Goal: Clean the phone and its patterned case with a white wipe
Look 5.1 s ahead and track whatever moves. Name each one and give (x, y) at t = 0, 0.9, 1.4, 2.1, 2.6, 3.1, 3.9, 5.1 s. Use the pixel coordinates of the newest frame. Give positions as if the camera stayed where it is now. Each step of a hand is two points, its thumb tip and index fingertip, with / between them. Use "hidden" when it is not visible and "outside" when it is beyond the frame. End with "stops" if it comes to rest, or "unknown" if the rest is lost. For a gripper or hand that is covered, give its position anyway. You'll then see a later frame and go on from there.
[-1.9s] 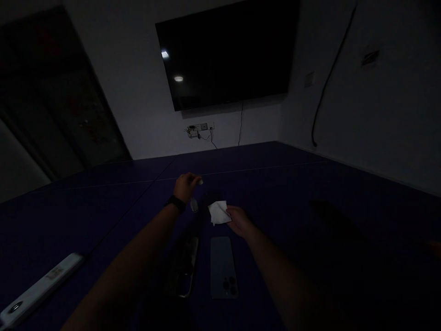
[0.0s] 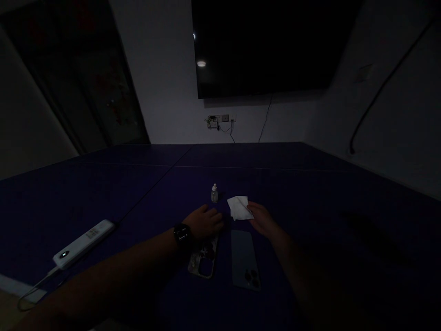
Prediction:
white wipe: hidden hidden hidden (246, 210) (256, 209) (254, 200) (207, 221) (203, 220)
patterned phone case: (205, 255) (209, 258) (212, 280) (208, 239) (208, 238) (207, 240) stops
left hand: (217, 226)/(221, 226) (205, 250)/(221, 261) (203, 290)/(221, 276) (198, 215)/(204, 219) (197, 220)/(201, 214) (193, 271)/(201, 210) (198, 271)/(199, 208) (197, 270)/(199, 208)

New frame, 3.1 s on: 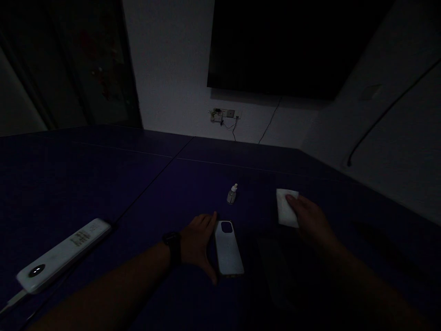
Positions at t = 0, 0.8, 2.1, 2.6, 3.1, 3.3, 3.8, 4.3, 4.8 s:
white wipe: (287, 208) (224, 225) (222, 225) (222, 228) (223, 222) (222, 230) (230, 238) (240, 232) (245, 245)
left hand: (218, 289)/(221, 213) (226, 290)/(219, 211) (224, 288)/(219, 211) (223, 288)/(219, 212) (221, 287)/(219, 212) (221, 288)/(219, 212) (219, 286)/(222, 217) (217, 265)/(212, 230) (215, 265)/(211, 230)
right hand: (284, 197)/(282, 199) (225, 234)/(215, 230) (224, 236)/(213, 234) (222, 237)/(215, 239) (223, 235)/(214, 232) (224, 240)/(216, 242) (231, 243)/(226, 249) (244, 242)/(232, 245) (250, 255)/(238, 252)

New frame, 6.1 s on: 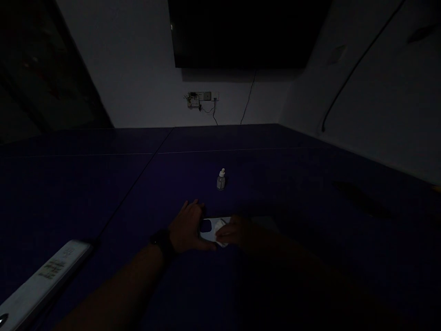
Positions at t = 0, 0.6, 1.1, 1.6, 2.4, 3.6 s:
white wipe: (221, 231) (215, 230) (215, 230) (214, 229) (234, 227) (219, 227)
right hand: (229, 245)/(218, 245) (225, 246)/(213, 247) (231, 251)/(212, 249) (226, 259)/(209, 250) (236, 242)/(229, 241) (222, 257)/(211, 244)

